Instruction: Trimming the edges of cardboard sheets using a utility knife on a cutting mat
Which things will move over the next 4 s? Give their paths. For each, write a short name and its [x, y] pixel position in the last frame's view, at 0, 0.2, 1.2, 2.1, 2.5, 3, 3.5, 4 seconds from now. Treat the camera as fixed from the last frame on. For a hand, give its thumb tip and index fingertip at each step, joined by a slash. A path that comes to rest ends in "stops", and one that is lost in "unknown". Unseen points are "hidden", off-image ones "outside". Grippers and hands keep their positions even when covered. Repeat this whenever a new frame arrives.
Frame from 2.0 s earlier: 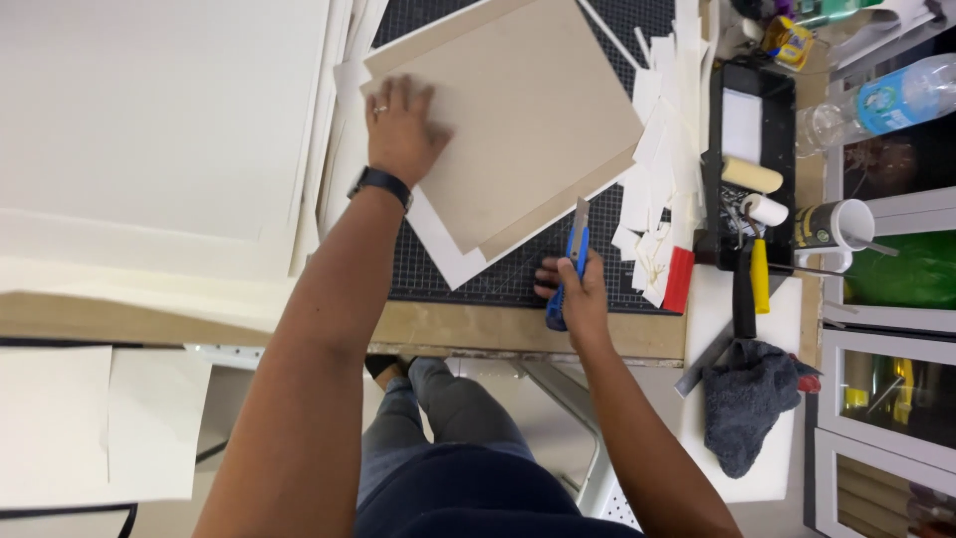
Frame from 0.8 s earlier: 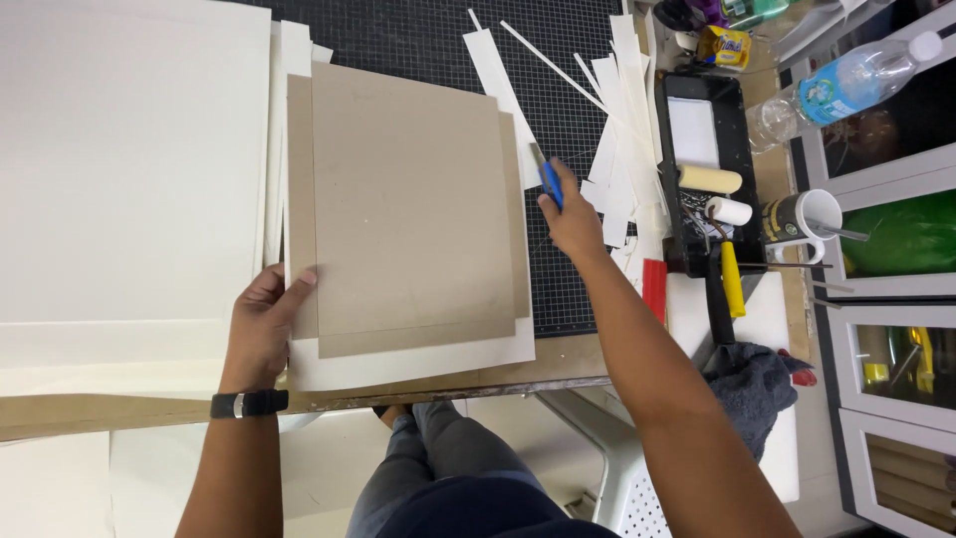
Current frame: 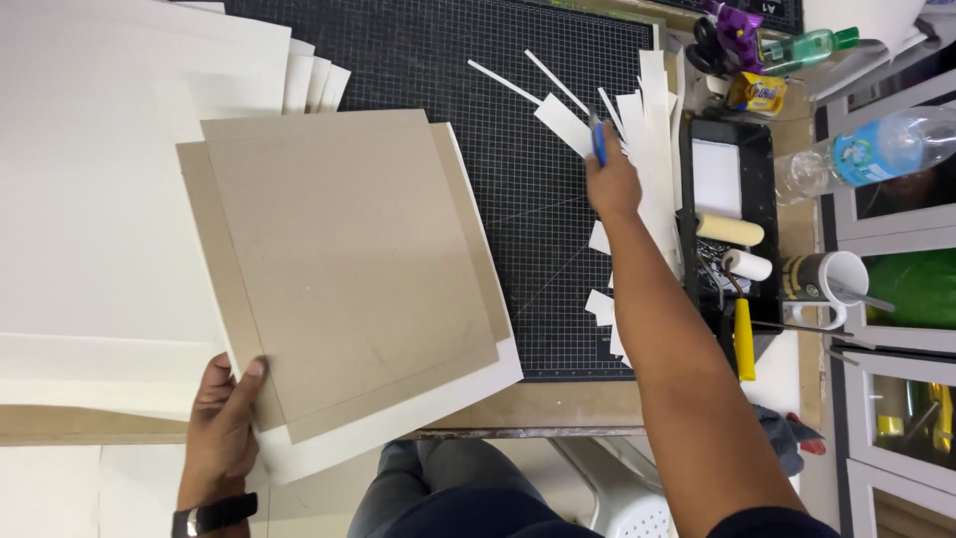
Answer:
brown cardboard sheet with white backing: [347, 276] [376, 266] [417, 204] [407, 201] [410, 199] [414, 197] [415, 199] [419, 210]
blue utility knife: [599, 142] [549, 147] [562, 326] [559, 326] [562, 339] [572, 372] [627, 337] [561, 160]
wide white paper strip: [566, 126] [575, 135] [602, 134] stops
thin white paper strip: [560, 85] [597, 77] stops
thin white paper strip: [505, 82] [571, 62] stops
small white paper rectangle: hidden hidden [560, 305] [560, 305] [560, 305] [560, 305] [634, 290] hidden
left hand: [255, 366]/[252, 356] [287, 347]/[286, 337] [527, 302]/[531, 282] [535, 299]/[531, 281] [535, 298]/[530, 282] [536, 299]/[532, 282] [535, 288]/[530, 273] [515, 163]/[506, 136]
right hand: [586, 158]/[601, 124] [546, 161]/[546, 125] [561, 347]/[566, 305] [561, 346]/[559, 307] [564, 366]/[563, 328] [573, 398]/[574, 357] [617, 359]/[624, 318] [556, 181]/[566, 142]

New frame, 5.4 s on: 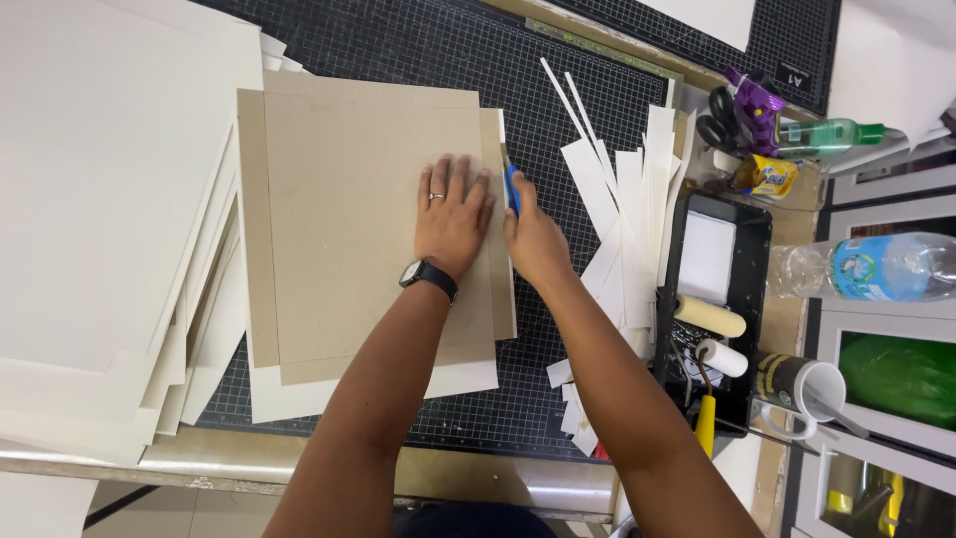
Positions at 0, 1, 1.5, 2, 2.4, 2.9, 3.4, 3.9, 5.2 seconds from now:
blue utility knife: [511, 187] [517, 251] [520, 267] [517, 274] [521, 308] [524, 354] [532, 400] [538, 283] [514, 218]
left hand: [494, 201]/[485, 174] [493, 199]/[487, 174] [495, 201]/[487, 176] [495, 289]/[489, 259] stops
right hand: [512, 214]/[514, 181] [517, 279]/[521, 248] [519, 299]/[522, 266] [516, 303]/[521, 269] [518, 340]/[525, 306] [519, 386]/[526, 350] [530, 430]/[536, 392] [534, 308]/[544, 273] [514, 241]/[517, 209]

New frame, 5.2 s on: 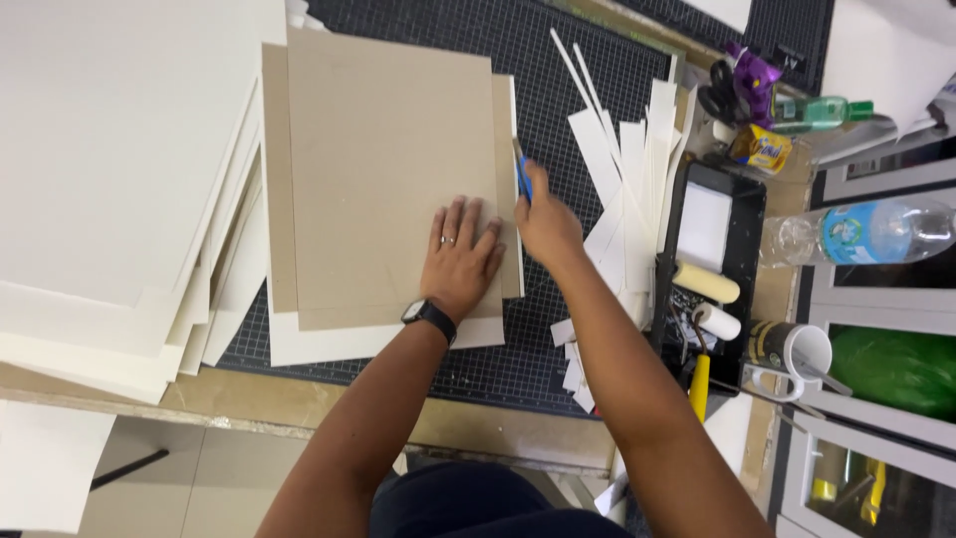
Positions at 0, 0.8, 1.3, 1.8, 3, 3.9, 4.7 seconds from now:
brown cardboard sheet with white backing: [393, 190] [390, 183] [391, 188] [393, 185] [393, 187] [397, 188] [348, 247]
blue utility knife: [523, 175] [550, 199] [552, 185] [528, 122] [522, 172] [565, 259] [566, 265]
narrow white edge trimming: [518, 187] [518, 187] [518, 187] [518, 187] [518, 187] [580, 197] [584, 216]
left hand: [502, 245]/[496, 218] [503, 245]/[498, 219] [503, 245]/[497, 217] [504, 245]/[498, 218] [504, 246]/[498, 218] [503, 246]/[495, 221] [191, 448]/[196, 420]
right hand: [522, 197]/[525, 167] [545, 229]/[550, 198] [545, 211]/[555, 178] [526, 150]/[537, 117] [523, 200]/[527, 168] [558, 277]/[569, 244] [556, 309]/[578, 247]

